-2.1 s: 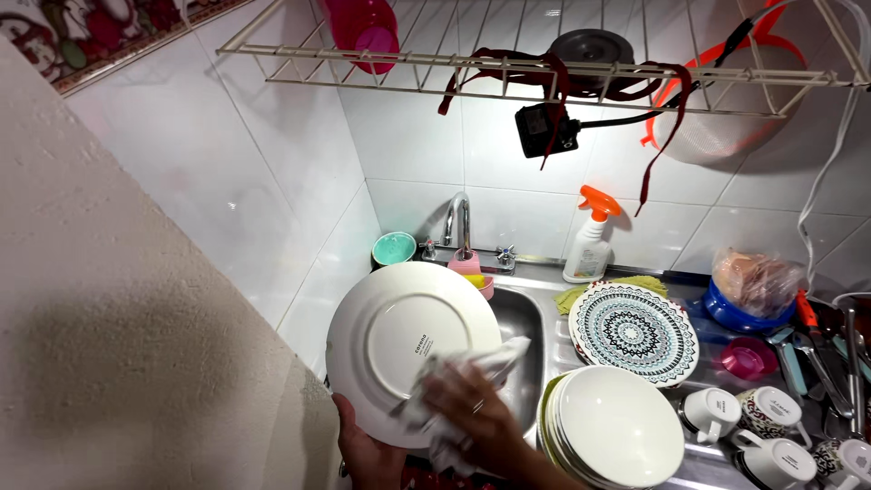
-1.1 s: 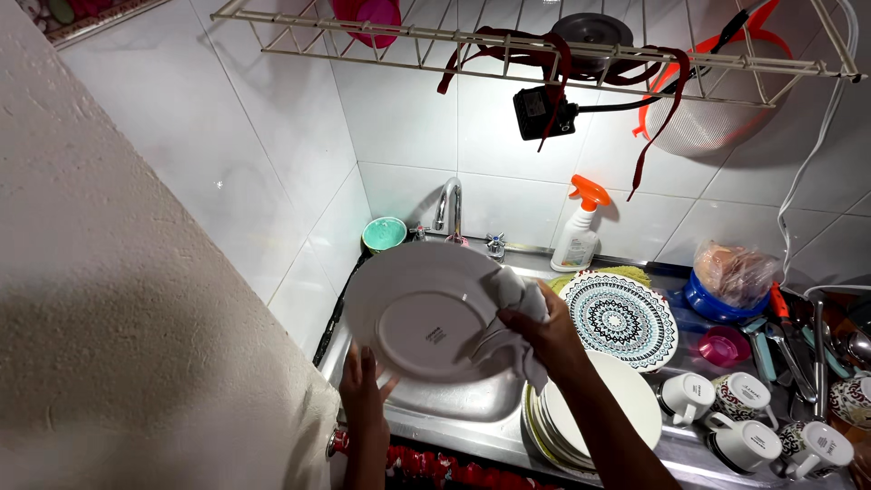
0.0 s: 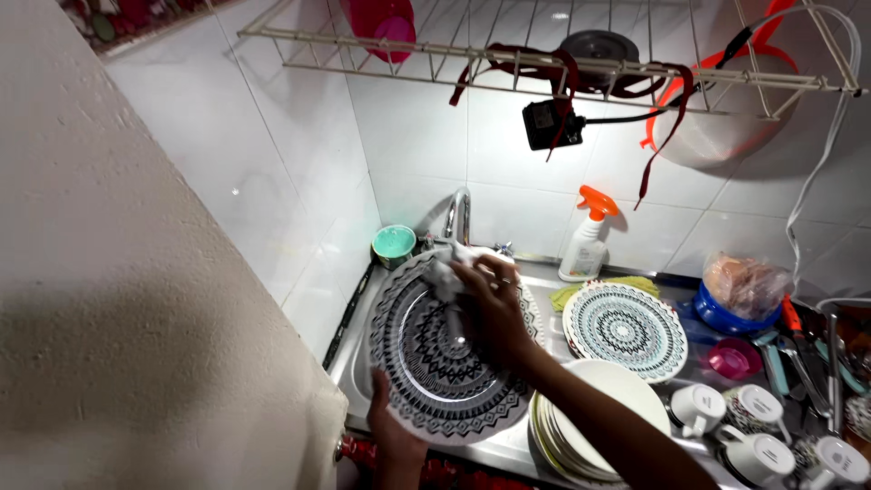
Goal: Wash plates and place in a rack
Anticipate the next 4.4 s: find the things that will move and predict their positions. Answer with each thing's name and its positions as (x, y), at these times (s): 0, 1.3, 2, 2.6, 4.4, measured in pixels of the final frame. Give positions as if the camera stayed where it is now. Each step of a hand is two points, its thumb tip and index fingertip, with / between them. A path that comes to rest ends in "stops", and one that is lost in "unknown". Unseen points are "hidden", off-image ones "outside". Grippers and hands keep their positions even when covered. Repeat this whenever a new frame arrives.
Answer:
round black and teal patterned plate: (456, 346) (490, 349) (439, 327) (461, 341) outside
white dish cloth: (456, 276) (466, 311) (461, 378) (473, 261) outside
left hand: (368, 376)/(394, 355) (422, 371)/(432, 358) (366, 358)/(388, 335) (402, 370)/(401, 359) outside
right hand: (452, 310)/(450, 279) (455, 347)/(449, 321) (454, 413)/(428, 376) (461, 265)/(468, 237) outside

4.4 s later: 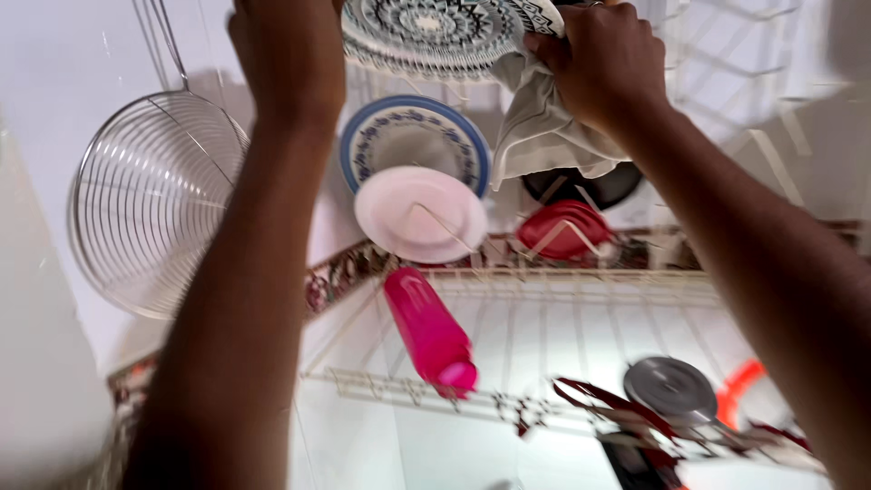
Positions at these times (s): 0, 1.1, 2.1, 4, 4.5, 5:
round black and teal patterned plate: (442, 22) (393, 83) hidden hidden hidden hidden
white dish cloth: (544, 129) (497, 150) outside outside outside outside
left hand: (358, 21)/outside (328, 96)/(283, 48) outside outside outside outside
right hand: (534, 30)/(561, 12) (476, 79)/(493, 42) outside outside outside outside

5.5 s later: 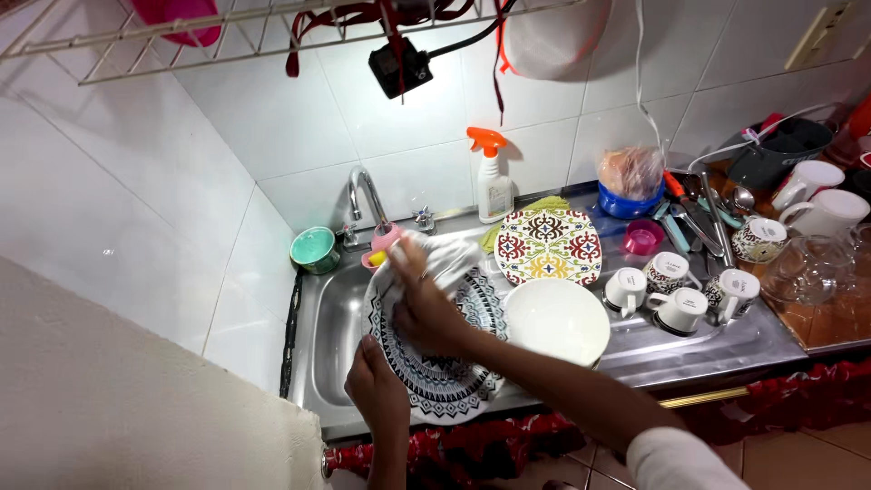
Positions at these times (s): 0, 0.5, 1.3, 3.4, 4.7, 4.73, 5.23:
round black and teal patterned plate: (435, 340) (427, 337) (395, 336) (382, 362) (421, 345) (415, 345) (354, 297)
white dish cloth: (438, 264) (422, 282) (413, 364) (447, 353) (370, 327) (369, 350) (433, 280)
left hand: (363, 346)/(367, 339) (349, 351)/(357, 343) (305, 356)/(332, 351) (301, 417)/(341, 388) (350, 379)/(375, 355) (351, 379)/(370, 353) (295, 374)/(300, 354)
right hand: (404, 308)/(390, 258) (387, 317)/(392, 267) (374, 390)/(346, 361) (453, 322)/(440, 320) (372, 366)/(362, 307) (366, 377)/(352, 319) (418, 285)/(451, 244)

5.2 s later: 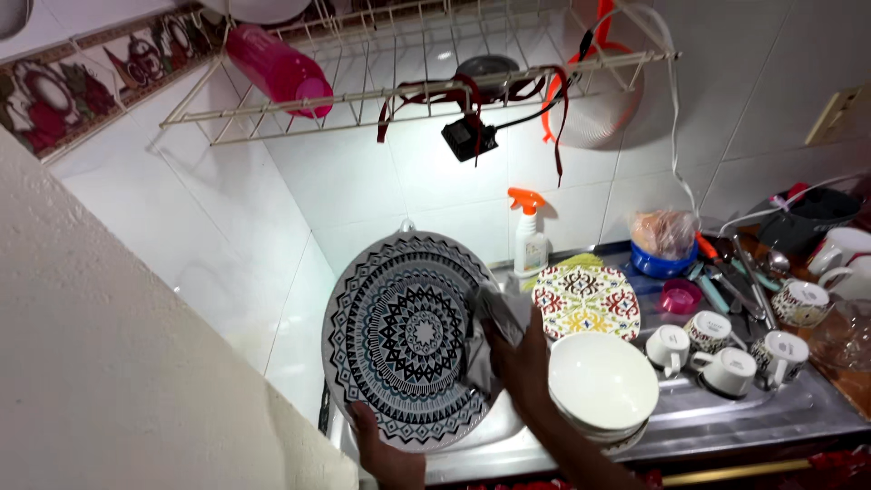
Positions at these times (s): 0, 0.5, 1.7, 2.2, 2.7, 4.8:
round black and teal patterned plate: (416, 339) (381, 228) outside outside outside hidden
white dish cloth: (490, 327) (552, 219) outside outside outside hidden
left hand: (359, 411)/(357, 393) (341, 301)/(316, 277) outside outside outside outside
right hand: (476, 330)/(506, 294) (549, 253)/(543, 211) outside unknown

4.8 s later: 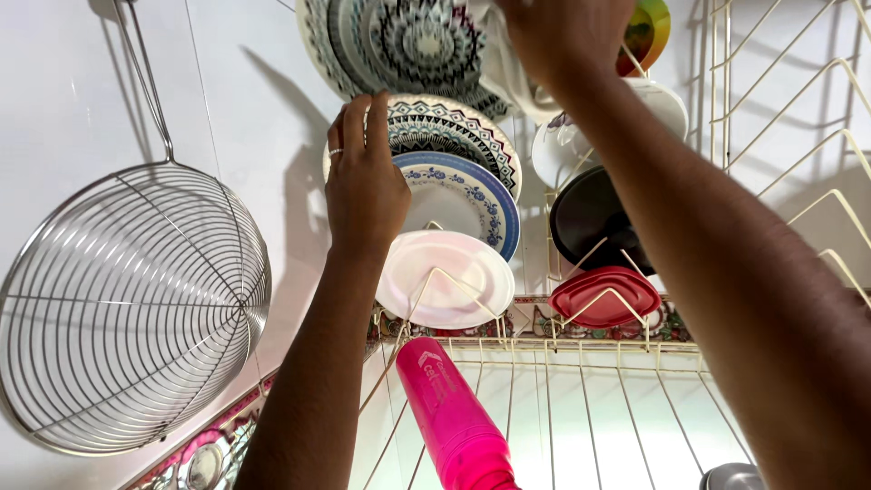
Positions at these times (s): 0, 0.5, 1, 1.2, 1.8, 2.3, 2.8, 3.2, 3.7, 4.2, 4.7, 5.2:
white dish cloth: hidden (500, 93) (507, 92) (559, 88) hidden outside outside outside outside outside outside outside
left hand: (372, 157)/(383, 94) (372, 152)/(383, 89) (383, 153)/(380, 77) (386, 150)/(389, 73) unknown

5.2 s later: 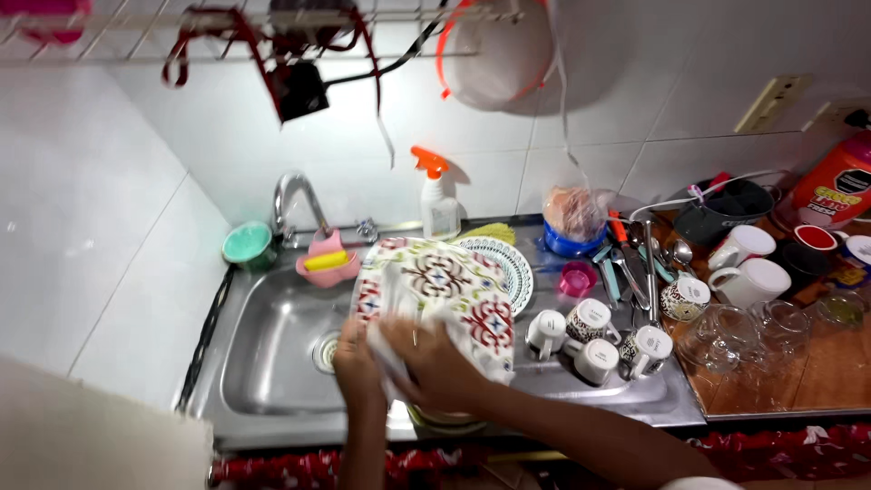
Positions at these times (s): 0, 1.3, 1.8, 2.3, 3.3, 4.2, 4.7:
square colorful floral plate: (434, 316) (221, 398) (285, 384) (275, 373) (261, 341) (252, 372) (194, 330)
white dish cloth: (415, 340) (317, 399) (275, 333) (249, 340) (368, 342) (282, 401) (330, 361)
left hand: (364, 330)/(362, 314) (111, 401)/(198, 338) (232, 394)/(276, 362) (235, 396)/(270, 365) (198, 380)/(234, 361) (161, 411)/(205, 375) (124, 420)/(144, 377)
right hand: (393, 351)/(396, 317) (335, 384)/(332, 366) (308, 361)/(264, 309) (252, 344)/(268, 298) (343, 326)/(345, 321) (283, 429)/(250, 401) (307, 350)/(316, 333)

